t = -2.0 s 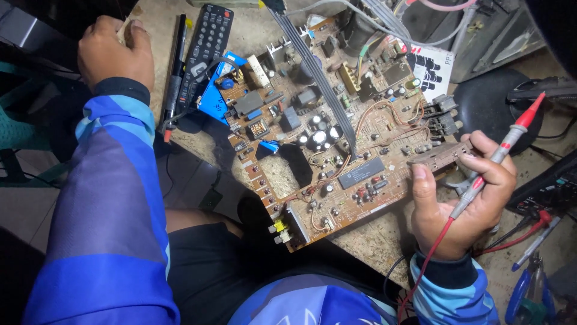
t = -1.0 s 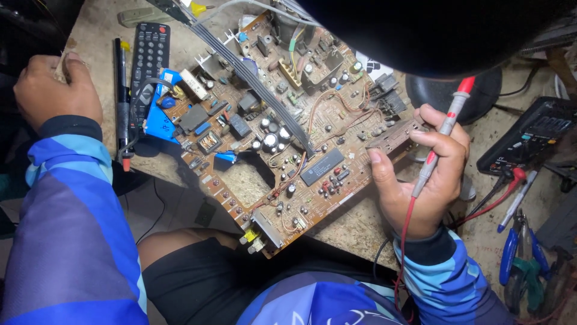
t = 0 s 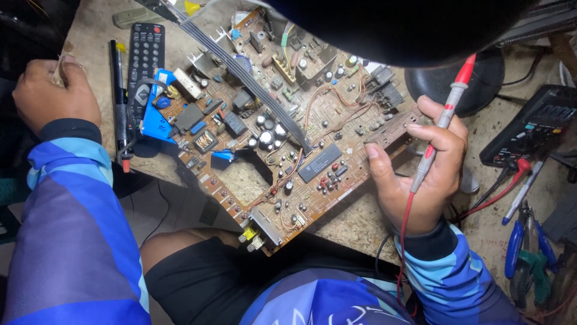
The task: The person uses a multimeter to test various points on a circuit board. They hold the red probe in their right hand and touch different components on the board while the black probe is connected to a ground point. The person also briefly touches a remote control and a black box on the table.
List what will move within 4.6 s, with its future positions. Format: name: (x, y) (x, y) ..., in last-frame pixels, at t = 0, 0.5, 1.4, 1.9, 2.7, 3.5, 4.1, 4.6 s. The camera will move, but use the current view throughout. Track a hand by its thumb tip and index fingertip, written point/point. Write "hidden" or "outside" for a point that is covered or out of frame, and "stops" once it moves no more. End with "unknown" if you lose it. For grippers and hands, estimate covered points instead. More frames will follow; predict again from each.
red and grey multimeter probe: (442, 124) (422, 147) (411, 151) (330, 195) (249, 181) (504, 112) (506, 112) (465, 111)
left hand: (67, 60)/(62, 68) (66, 59)/(63, 69) (67, 63)/(60, 67) (66, 66)/(57, 57) (66, 63)/(61, 66) (69, 63)/(58, 73) stops
right hand: (375, 145)/(413, 136) (394, 185)/(397, 171) (373, 176)/(383, 168) (307, 222)/(329, 242) (262, 217)/(274, 218) (461, 109)/(477, 127) (447, 125)/(475, 132) (415, 157)/(446, 120)

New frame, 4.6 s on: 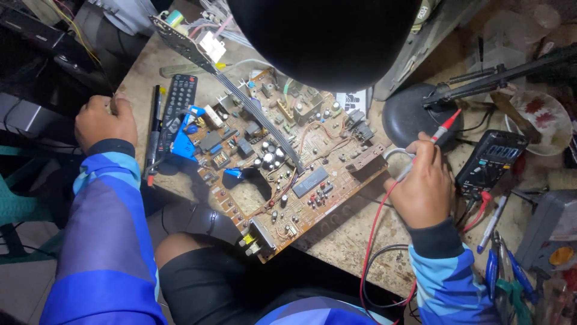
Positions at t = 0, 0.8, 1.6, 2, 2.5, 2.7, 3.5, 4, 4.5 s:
red and grey multimeter probe: (427, 146) (417, 163) (419, 162) (419, 161) (418, 162) stops
right hand: (393, 184)/(413, 153) (380, 177)/(394, 172) (374, 178)/(394, 169) stops

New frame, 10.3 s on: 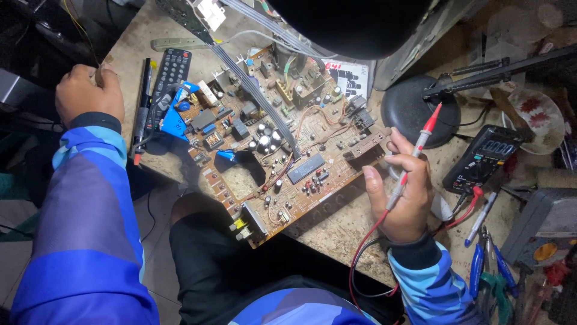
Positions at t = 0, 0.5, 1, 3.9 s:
left hand: (106, 69)/(96, 74) (104, 69)/(96, 76) (104, 69)/(96, 75) outside

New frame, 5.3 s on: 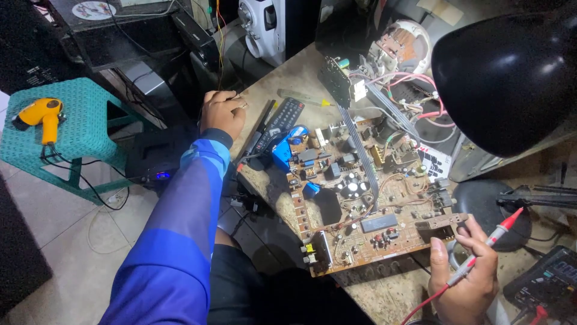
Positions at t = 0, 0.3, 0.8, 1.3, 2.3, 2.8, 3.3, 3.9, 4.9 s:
red and grey multimeter probe: (485, 246) (483, 247) (482, 245) (482, 247) (493, 236) (498, 231) (487, 241) (476, 248) (488, 243)
left hand: (237, 109)/(244, 101) (232, 107)/(244, 101) (233, 106)/(242, 87) (242, 107)/(247, 97) (249, 106)/(246, 98) (251, 107)/(245, 103) (251, 105)/(248, 97) stops

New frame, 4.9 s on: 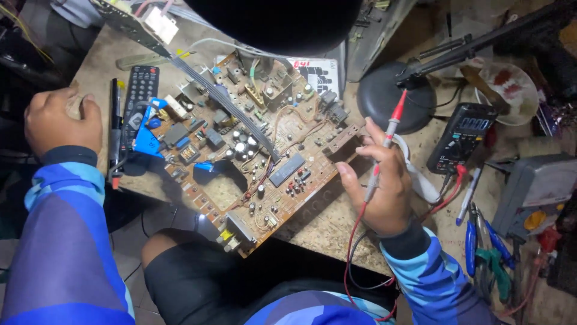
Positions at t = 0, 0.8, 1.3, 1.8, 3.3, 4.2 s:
red and grey multimeter probe: (386, 144) (384, 145) (378, 147) (382, 149) (268, 169) (328, 122)
right hand: (340, 166)/(360, 152) (341, 166)/(360, 152) (339, 168)/(360, 159) (342, 169)/(362, 157) (270, 185)/(271, 166) (323, 122)/(324, 111)

